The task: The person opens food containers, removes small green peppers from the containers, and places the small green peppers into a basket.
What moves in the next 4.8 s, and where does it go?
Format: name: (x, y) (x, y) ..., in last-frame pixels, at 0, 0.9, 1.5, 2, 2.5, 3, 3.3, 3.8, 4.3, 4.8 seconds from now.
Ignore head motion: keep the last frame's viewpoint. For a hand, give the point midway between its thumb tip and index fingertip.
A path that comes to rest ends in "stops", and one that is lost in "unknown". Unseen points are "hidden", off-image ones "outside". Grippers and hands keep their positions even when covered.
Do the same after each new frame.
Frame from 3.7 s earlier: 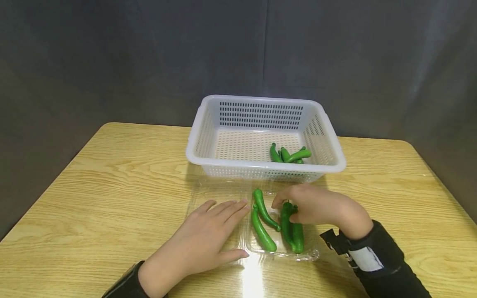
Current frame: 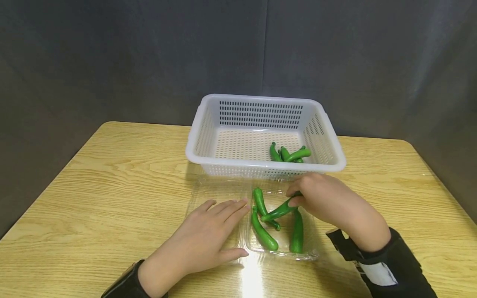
small green pepper: (282, 209) (289, 191) (292, 168) (294, 158) (298, 155) (301, 158) (302, 159) (305, 159) (310, 160) (310, 160)
right hand: (288, 204) (293, 185) (297, 166) (299, 159) (303, 154) (307, 155) (308, 155) (310, 154) (303, 154) (292, 154)

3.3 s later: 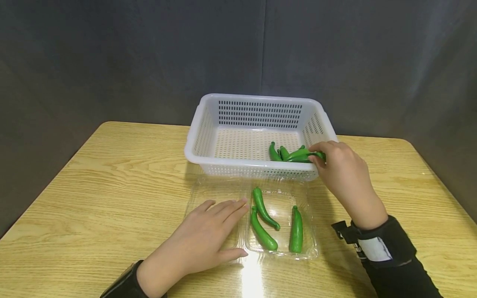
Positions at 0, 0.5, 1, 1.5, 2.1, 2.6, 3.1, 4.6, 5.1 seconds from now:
small green pepper: (297, 230) (297, 230) (297, 230) (297, 230) (297, 230) (297, 230) (297, 230) (293, 239) (293, 239)
right hand: (307, 154) (309, 153) (302, 153) (291, 153) (279, 168) (278, 187) (279, 208) (294, 242) (293, 243)

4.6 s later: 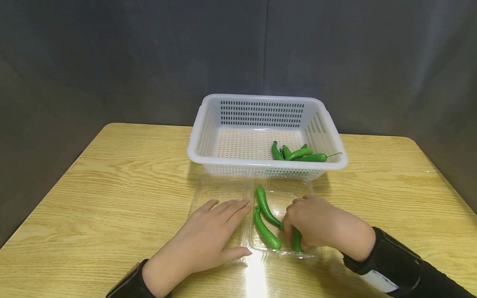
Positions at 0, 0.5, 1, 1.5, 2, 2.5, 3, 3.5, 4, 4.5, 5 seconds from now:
small green pepper: (297, 238) (297, 238) (293, 237) (291, 221) (290, 204) (290, 188) (297, 171) (297, 157) (305, 153) (312, 152) (315, 157)
right hand: (297, 241) (296, 242) (292, 239) (287, 226) (284, 209) (280, 191) (285, 173) (286, 158) (295, 154) (302, 152) (303, 151)

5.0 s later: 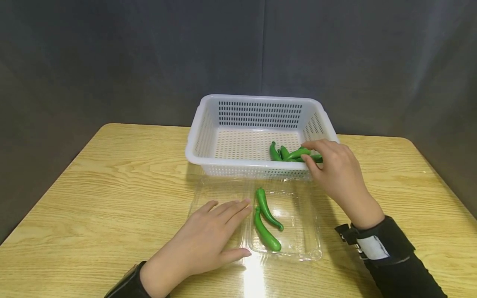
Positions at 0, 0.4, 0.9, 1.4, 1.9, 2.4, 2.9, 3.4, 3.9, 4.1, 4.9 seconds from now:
right hand: (301, 152) (298, 155) (288, 165) (277, 186) (271, 206) (266, 222) (259, 227) (258, 232) (257, 232) (258, 231) (261, 224)

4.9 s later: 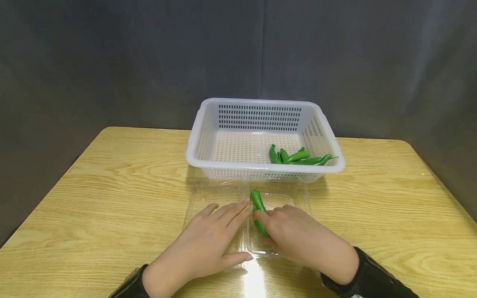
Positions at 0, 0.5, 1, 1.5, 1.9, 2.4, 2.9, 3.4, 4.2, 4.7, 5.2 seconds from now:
small green pepper: (261, 228) (267, 222) (272, 216) (264, 198) (267, 181) (276, 168) (289, 157) (296, 153) (305, 155) (299, 155) (299, 155)
right hand: (262, 227) (265, 220) (269, 212) (270, 196) (276, 181) (285, 168) (296, 159) (301, 155) (301, 156) (297, 157) (286, 166)

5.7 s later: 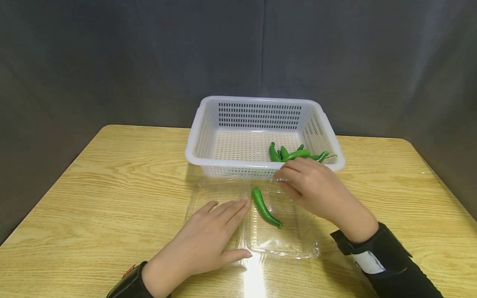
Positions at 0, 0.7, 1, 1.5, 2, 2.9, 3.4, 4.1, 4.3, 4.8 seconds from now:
small green pepper: (264, 211) (264, 211) (264, 211) (264, 210) (264, 210) (270, 201) (268, 195) (275, 168) (280, 162) (290, 159)
right hand: (276, 179) (271, 205) (273, 214) (273, 220) (275, 220) (284, 204) (283, 198) (290, 174) (294, 169) (298, 162)

